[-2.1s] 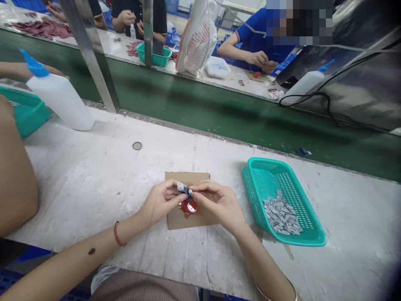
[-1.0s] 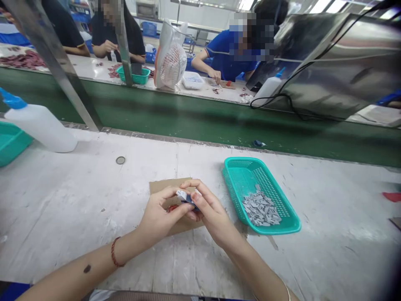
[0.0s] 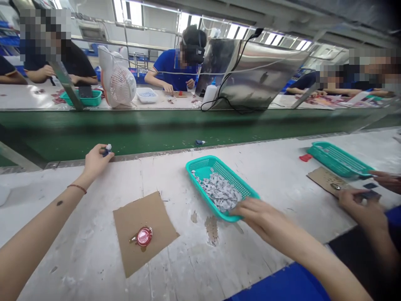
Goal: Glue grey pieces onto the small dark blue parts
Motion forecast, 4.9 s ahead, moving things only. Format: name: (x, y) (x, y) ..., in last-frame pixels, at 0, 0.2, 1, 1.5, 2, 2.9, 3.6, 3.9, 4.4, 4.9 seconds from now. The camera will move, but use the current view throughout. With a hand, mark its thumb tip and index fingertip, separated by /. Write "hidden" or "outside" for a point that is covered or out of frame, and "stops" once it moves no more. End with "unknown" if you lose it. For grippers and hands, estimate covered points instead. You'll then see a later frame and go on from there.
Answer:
small dark blue part: (107, 150) (104, 144) (87, 141) (87, 141) (87, 141) hidden hidden hidden hidden hidden
small dark blue part: (200, 142) (200, 142) (200, 142) (181, 141) (136, 165) (64, 243) (78, 244) (77, 244) (76, 234) (88, 215)
teal basket of grey pieces: (221, 187) (224, 188) (222, 196) (222, 189) stops
small grey piece: hidden hidden hidden hidden (187, 217) (174, 219) (133, 233) (134, 232) (136, 217) (120, 208)
left hand: (115, 152)/(110, 148) (109, 149)/(106, 145) (117, 140)/(113, 137) (181, 146)/(185, 144) (143, 169)/(148, 167) (105, 234)/(109, 228) (112, 237)/(116, 232) (112, 236)/(116, 231) (114, 226)/(118, 220) (120, 213)/(123, 210)
right hand: (244, 213)/(232, 217) (245, 219)/(231, 219) (214, 169)/(209, 171) (186, 224)/(177, 229) (191, 218)/(184, 212) (175, 222)/(175, 218) (138, 234)/(131, 236) (140, 233)/(133, 233) (137, 216)/(136, 217) (120, 208)/(115, 211)

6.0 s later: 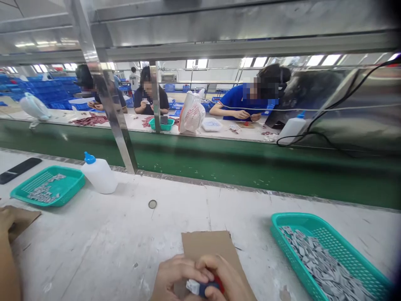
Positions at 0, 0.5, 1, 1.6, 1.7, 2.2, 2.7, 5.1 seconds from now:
small dark blue part: (202, 288) (201, 286) (201, 284) (183, 217) (183, 203) (179, 168) (113, 169) (113, 169)

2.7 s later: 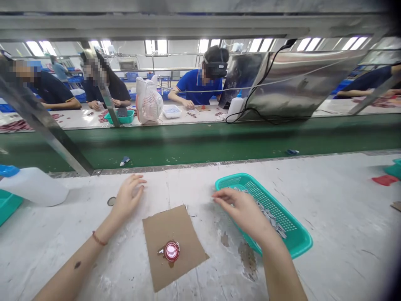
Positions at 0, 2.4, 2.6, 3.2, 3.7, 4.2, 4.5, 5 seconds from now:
small dark blue part: (293, 152) hidden (237, 147) (148, 217) (150, 220) (152, 221) stops
small grey piece: hidden hidden hidden (167, 212) (184, 244) (164, 253) (161, 254) (160, 252)
left hand: (142, 186)/(147, 184) (156, 217)/(162, 213) (155, 215)/(161, 205) (150, 218)/(152, 213) (155, 218)/(155, 216) (158, 225)/(157, 218) stops

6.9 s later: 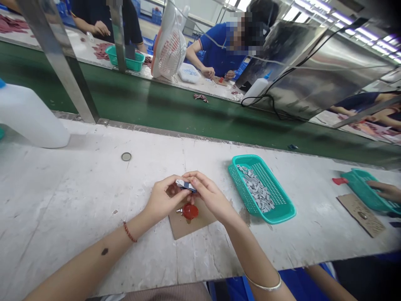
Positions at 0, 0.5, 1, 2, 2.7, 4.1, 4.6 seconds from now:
small dark blue part: (185, 186) (186, 181) (205, 186) (179, 158) hidden (125, 89) (125, 89)
small dark blue part: (293, 146) (293, 146) (293, 146) (293, 146) (293, 146) hidden (242, 128)
left hand: (189, 190)/(191, 185) (189, 184)/(187, 178) (192, 188)/(186, 181) (174, 156)/(170, 153) (146, 114)/(149, 112) unknown
right hand: (190, 177)/(185, 179) (186, 171)/(177, 175) (225, 169)/(211, 170) (257, 170)/(252, 169) (226, 160)/(222, 157) unknown

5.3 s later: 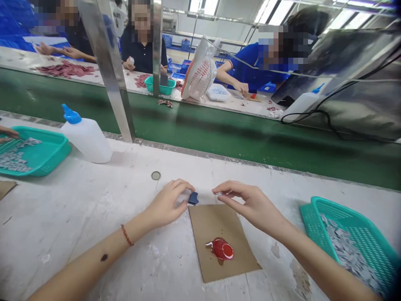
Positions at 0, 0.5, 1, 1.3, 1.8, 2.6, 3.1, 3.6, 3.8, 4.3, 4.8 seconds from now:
small dark blue part: (192, 198) (190, 199) (193, 199) (193, 187) (205, 214) (206, 221) (207, 223) stops
small grey piece: (219, 195) (239, 231) (241, 241) (239, 242) (239, 240) (238, 244) (224, 251) (233, 250) (237, 244) (217, 228) (214, 229)
left hand: (187, 199)/(197, 191) (191, 203)/(203, 198) (192, 200)/(199, 198) (192, 186)/(195, 177) (212, 224)/(214, 215) (211, 227)/(217, 223) (212, 229)/(218, 226) (212, 230)/(218, 227) (212, 232)/(220, 230) stops
right hand: (219, 193)/(212, 194) (243, 236)/(236, 230) (244, 249)/(239, 238) (247, 248)/(241, 245) (244, 245)/(239, 240) (244, 249)/(238, 247) (232, 257)/(225, 255) (236, 251)/(231, 250) (238, 244)/(235, 240) (221, 230)/(217, 227) (217, 230)/(215, 232)

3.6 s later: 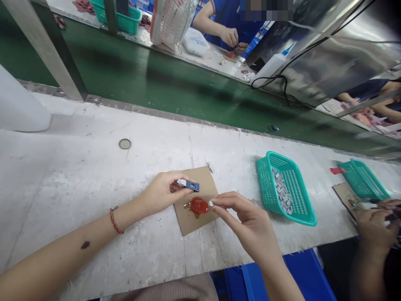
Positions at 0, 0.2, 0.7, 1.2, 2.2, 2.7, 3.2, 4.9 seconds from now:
small dark blue part: (190, 186) (190, 188) (189, 187) (187, 187) (188, 248) (162, 269) (123, 145) (100, 82)
small dark blue part: (274, 128) (274, 128) (274, 128) (274, 128) (274, 128) (274, 128) (274, 128) (264, 103)
small grey piece: (211, 203) (215, 197) (198, 187) (194, 189) hidden hidden hidden hidden
right hand: (214, 203)/(210, 203) (217, 198)/(213, 195) (201, 188)/(197, 187) (198, 189)/(195, 191) outside/(177, 279) unknown

